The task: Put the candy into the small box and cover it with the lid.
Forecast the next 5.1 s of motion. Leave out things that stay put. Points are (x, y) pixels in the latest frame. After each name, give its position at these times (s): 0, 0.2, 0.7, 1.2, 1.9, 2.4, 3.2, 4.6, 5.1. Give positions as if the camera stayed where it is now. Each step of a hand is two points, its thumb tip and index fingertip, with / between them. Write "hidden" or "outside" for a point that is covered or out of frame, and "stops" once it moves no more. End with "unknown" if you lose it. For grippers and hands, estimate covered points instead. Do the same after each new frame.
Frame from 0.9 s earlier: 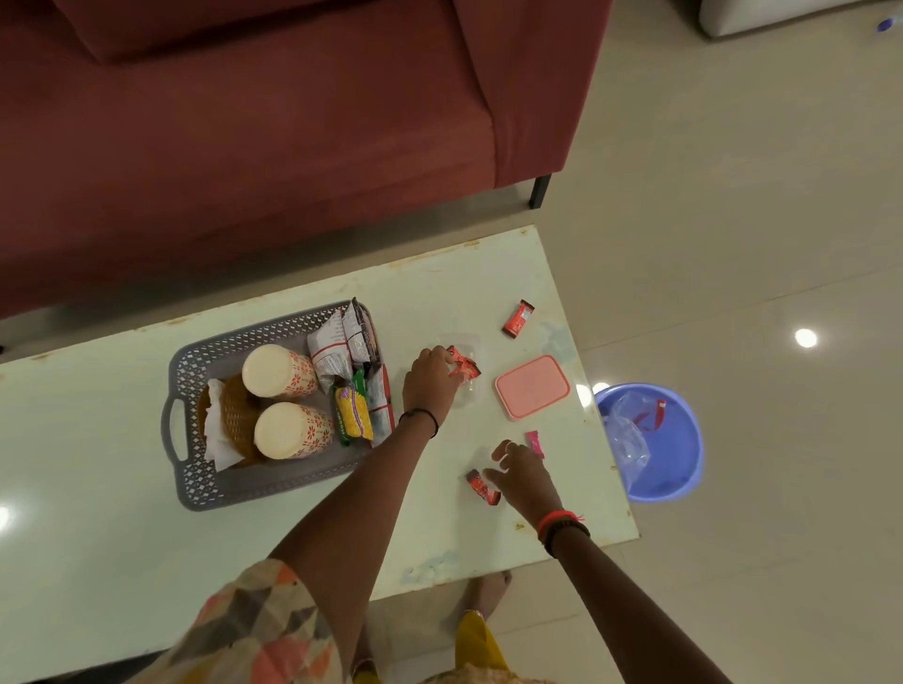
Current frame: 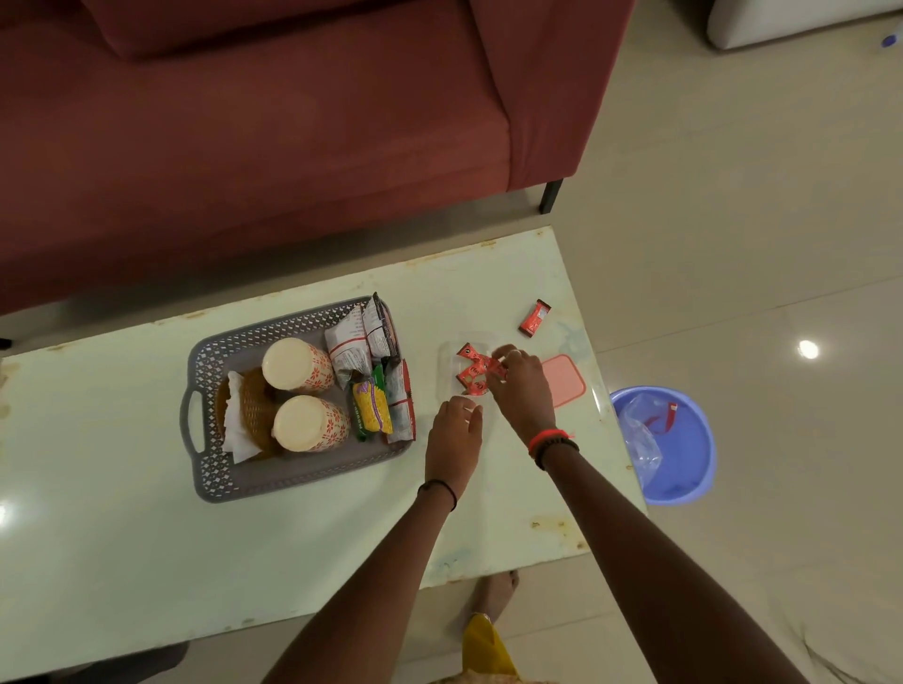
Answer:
red candy packet: (533, 317) (533, 317) (533, 317) (533, 317) (533, 317) (554, 313) (479, 354) hidden hidden
small pink candy: hidden hidden (548, 439) (522, 404) hidden hidden hidden hidden hidden
pink plastic lid: (556, 381) (556, 381) (556, 381) (556, 381) (556, 381) (556, 381) (549, 382) (494, 354) (491, 372)
left hand: (477, 408)/(472, 405) (466, 419)/(464, 417) (480, 395)/(479, 391) (467, 330)/(469, 330) (520, 297)/(513, 291) (556, 314)/(550, 308) (477, 349)/(466, 345) (453, 367)/(456, 365) (468, 371)/(469, 387)
right hand: (491, 371)/(491, 358) (478, 368)/(480, 352) (541, 443)/(562, 438) (519, 404)/(522, 399) (538, 389)/(531, 382) (581, 403)/(570, 397) (556, 397)/(543, 383) (496, 373)/(496, 362) (510, 385)/(509, 359)

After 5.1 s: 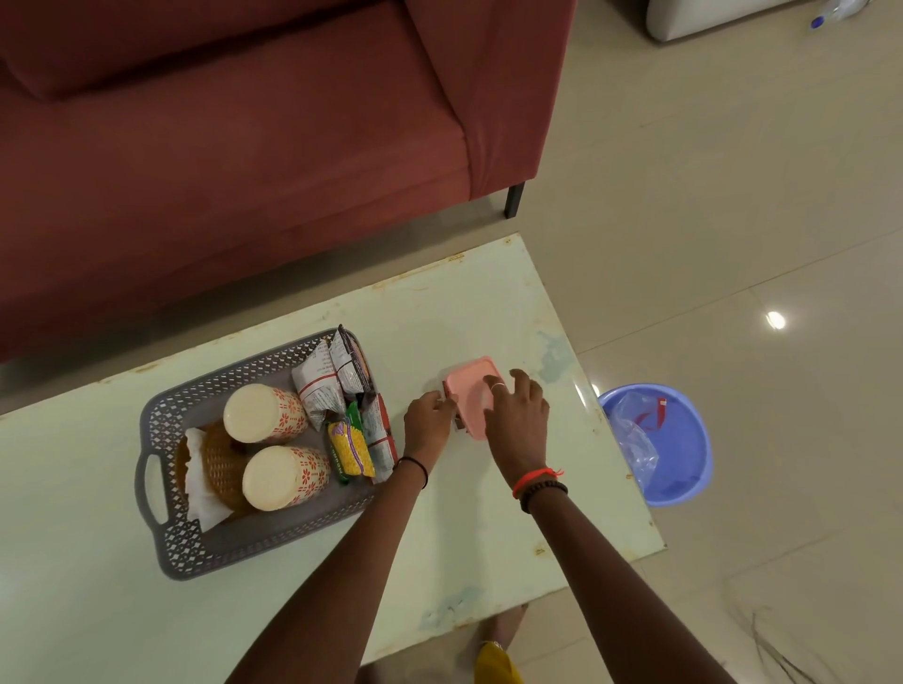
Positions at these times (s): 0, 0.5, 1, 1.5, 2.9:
pink plastic lid: (476, 395) (467, 393) (469, 398) (467, 398) (434, 392)
left hand: (451, 397)/(454, 414) (449, 405)/(448, 406) (451, 413)/(443, 399) (468, 422)/(444, 373) (480, 486)/(439, 445)
right hand: (497, 407)/(493, 379) (496, 412)/(487, 374) (506, 426)/(499, 418) (497, 407)/(482, 360) (476, 409)/(466, 400)

